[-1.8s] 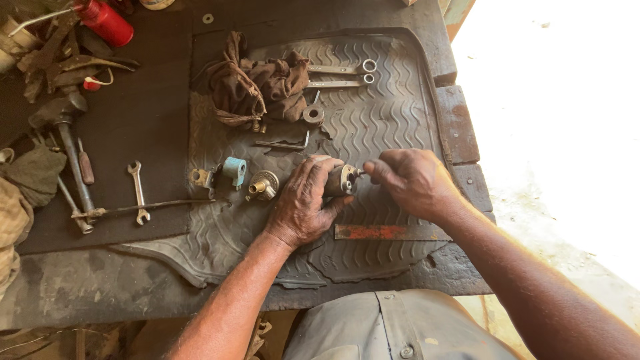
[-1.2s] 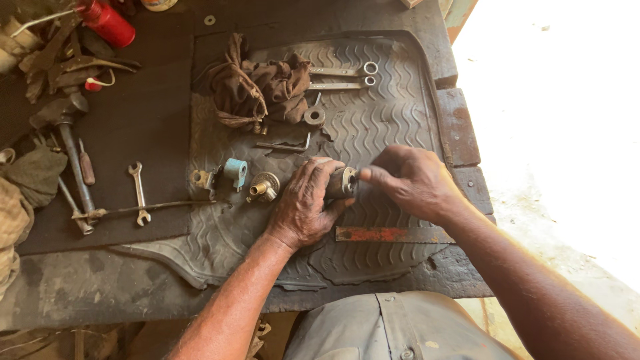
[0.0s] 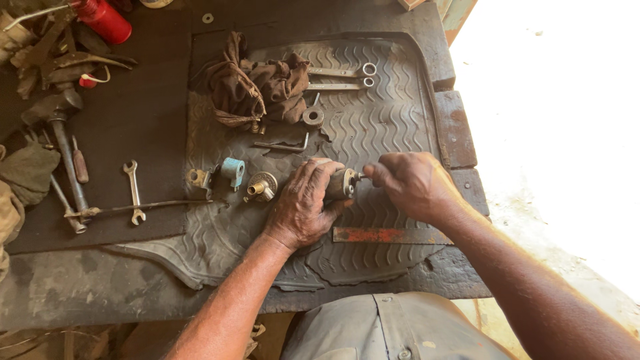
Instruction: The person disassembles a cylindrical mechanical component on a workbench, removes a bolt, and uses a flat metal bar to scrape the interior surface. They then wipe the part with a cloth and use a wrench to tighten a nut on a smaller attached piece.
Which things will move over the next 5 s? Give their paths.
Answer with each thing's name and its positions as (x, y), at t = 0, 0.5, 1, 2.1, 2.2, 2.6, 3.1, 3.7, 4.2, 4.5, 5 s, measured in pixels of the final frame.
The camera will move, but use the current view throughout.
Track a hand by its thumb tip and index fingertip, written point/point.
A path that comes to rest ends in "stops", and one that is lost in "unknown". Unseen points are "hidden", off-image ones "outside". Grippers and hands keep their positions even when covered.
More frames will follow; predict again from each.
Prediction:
cylindrical metal solenoid: (339, 183) (339, 185) (340, 184) (342, 184) (341, 183) (338, 186) (334, 204) (339, 200) (354, 192) (357, 202) (356, 208)
flat metal bar with red paint: (395, 235) (395, 235) (395, 235) (395, 235) (395, 235) (395, 235) (395, 235) (412, 261) (427, 228) (430, 238) (378, 211)
small metal bolt: (360, 176) (361, 177) (360, 177) (362, 178) (369, 176) (359, 146) (361, 158) stops
left hand: (348, 203)/(340, 165) (348, 205)/(340, 167) (349, 204)/(341, 164) (351, 204)/(341, 164) (350, 203)/(341, 165) (352, 205)/(337, 168) (345, 212)/(336, 187) (355, 209)/(341, 185) (362, 200)/(355, 178) (365, 209)/(355, 188) (362, 217)/(355, 194)
right hand: (368, 170)/(386, 181) (370, 176)/(383, 181) (366, 172)/(385, 181) (372, 177)/(383, 180) (371, 180)/(377, 176) (363, 154)/(358, 142) (385, 200)/(382, 185) (366, 255)/(371, 243) (388, 207)/(380, 178) (389, 220)/(377, 188) (381, 223)/(375, 199)

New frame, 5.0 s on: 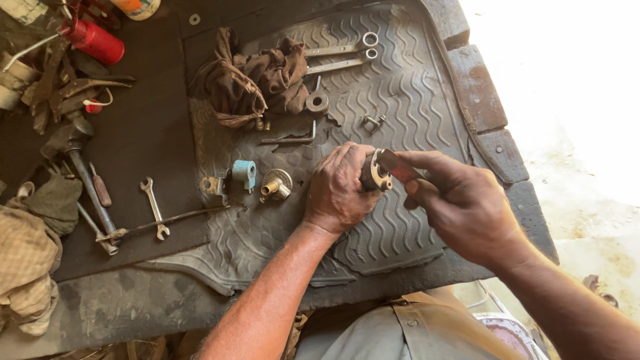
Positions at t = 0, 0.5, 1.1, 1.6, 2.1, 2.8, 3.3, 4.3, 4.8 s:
cylindrical metal solenoid: (376, 171) (377, 170) (387, 181) (388, 195) (365, 185) (373, 182) stops
flat metal bar with red paint: (402, 170) (460, 154) (616, 190) (638, 226) (591, 179) (481, 291) (472, 275) (482, 288) (487, 273)
left hand: (385, 181)/(373, 155) (386, 178)/(373, 153) (394, 188)/(384, 166) (409, 203)/(388, 181) (387, 197)/(366, 173) (390, 194)/(372, 167) stops
right hand: (408, 181)/(397, 155) (446, 163)/(434, 135) (565, 193)/(541, 178) outside (523, 248)/(516, 229) (413, 237)/(412, 224) (412, 227)/(409, 216) (412, 233)/(408, 222) (418, 231)/(415, 220)

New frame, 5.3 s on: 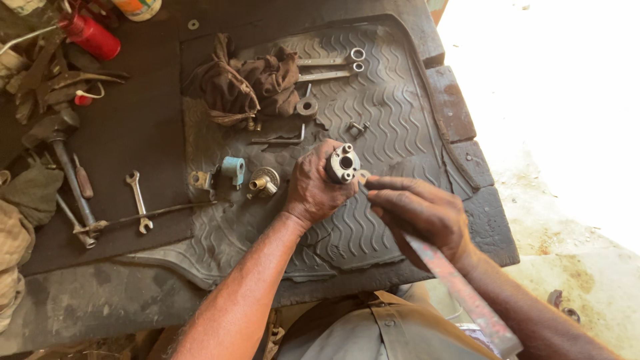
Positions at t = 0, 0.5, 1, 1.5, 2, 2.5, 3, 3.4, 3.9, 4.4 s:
cylindrical metal solenoid: (343, 165) (344, 168) (355, 168) (357, 173) (359, 177) (360, 174) (363, 175) (374, 184) (369, 185) (367, 188)
flat metal bar with red paint: (438, 263) (435, 240) (507, 178) (492, 171) (494, 160) (506, 167) (528, 164) (518, 154) (499, 160) (520, 158)
left hand: (357, 175)/(345, 154) (355, 176)/(346, 155) (360, 178)/(353, 154) (364, 173)/(355, 158) (364, 178)/(358, 159) (365, 184)/(359, 157) (370, 202)/(362, 148) (382, 205)/(364, 169) (380, 205)/(358, 170) (374, 210)/(358, 173)
right hand: (377, 206)/(374, 195) (374, 194)/(371, 183) (401, 157)/(400, 144) (390, 160)/(388, 153) (392, 160)/(388, 153) (402, 166)/(398, 158) (437, 164)/(434, 154) (430, 159)/(429, 153) (411, 171)/(406, 167) (415, 172)/(410, 166)

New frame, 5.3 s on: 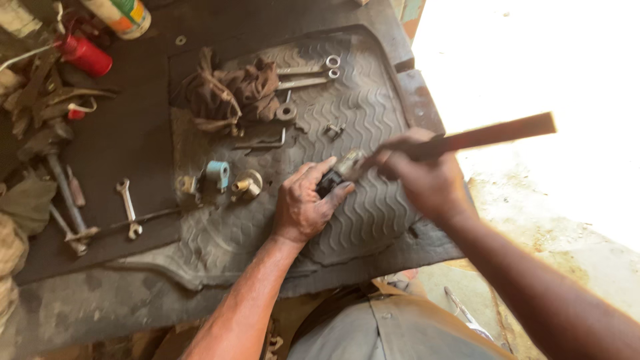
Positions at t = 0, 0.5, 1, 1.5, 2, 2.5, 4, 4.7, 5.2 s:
flat metal bar with red paint: (455, 143) (457, 121) (478, 122) (488, 154) (447, 140) (442, 139) (460, 149) (454, 140) (482, 162)
right hand: (385, 152)/(379, 150) (381, 143)/(375, 140) (396, 136)/(391, 132) (408, 157)/(407, 150) (374, 148)/(370, 147) (367, 142)/(362, 143) (386, 164)/(382, 162) (380, 161)/(381, 162) (407, 162)/(408, 148)

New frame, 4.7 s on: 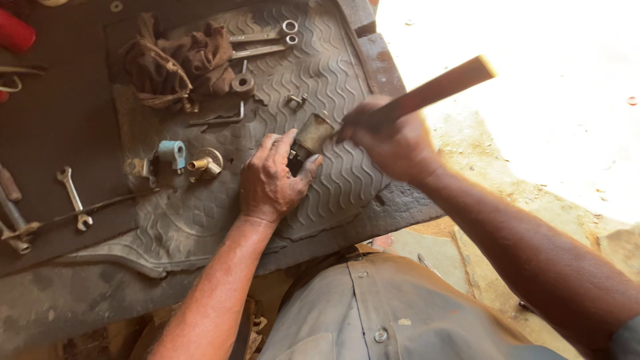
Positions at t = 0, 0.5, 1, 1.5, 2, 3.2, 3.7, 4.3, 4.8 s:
cylindrical metal solenoid: (311, 139) (311, 138) (303, 134) (302, 124) (310, 113) (308, 99) (317, 100) (326, 91) (325, 99)
flat metal bar with red paint: (415, 100) (442, 122) (417, 150) (393, 111) (399, 114) (315, 79) (314, 63) (269, 210) (258, 213)
left hand: (319, 157)/(293, 129) (323, 155)/(292, 127) (317, 174)/(278, 109) (331, 155)/(285, 102) (330, 148)/(289, 87) (333, 132)/(271, 64) (335, 130)/(286, 55) (347, 120)/(296, 40) (348, 126)/(289, 50)
right hand: (344, 126)/(345, 128) (371, 127)/(372, 112) (380, 123)/(369, 103) (397, 104)/(376, 50) (367, 104)/(366, 72) (329, 90)/(319, 81) (336, 94)/(327, 62) (290, 223)/(286, 209) (279, 236)/(273, 232)

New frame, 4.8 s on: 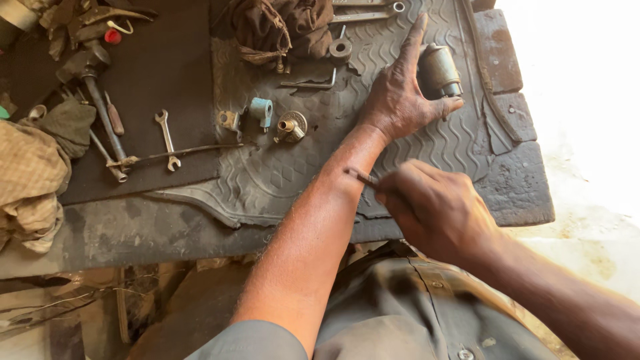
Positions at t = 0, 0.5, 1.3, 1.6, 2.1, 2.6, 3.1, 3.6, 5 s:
cylindrical metal solenoid: (441, 72) (442, 75) (443, 71) (445, 71) (436, 85) (419, 117) (413, 123) (435, 118) (401, 106)
flat metal bar with red paint: (365, 179) (335, 244) (536, 84) (537, 87) (466, 96) (542, 149) (525, 111) (568, 109) hidden
left hand: (457, 105)/(417, 12) (457, 109)/(417, 17) (437, 108)/(428, 10) (439, 105)/(433, 16) (446, 114)/(427, 50) (431, 145)/(407, 91) (431, 153)/(396, 101) (449, 151)/(419, 98) (415, 140)/(387, 81)
right hand: (381, 206)/(379, 201) (373, 245)/(374, 239) (491, 59)/(485, 45) (499, 66)/(493, 38) (479, 118)/(472, 93) (463, 131)/(448, 108) (445, 110)/(426, 96) (481, 111)/(455, 107) (439, 103)/(422, 96)

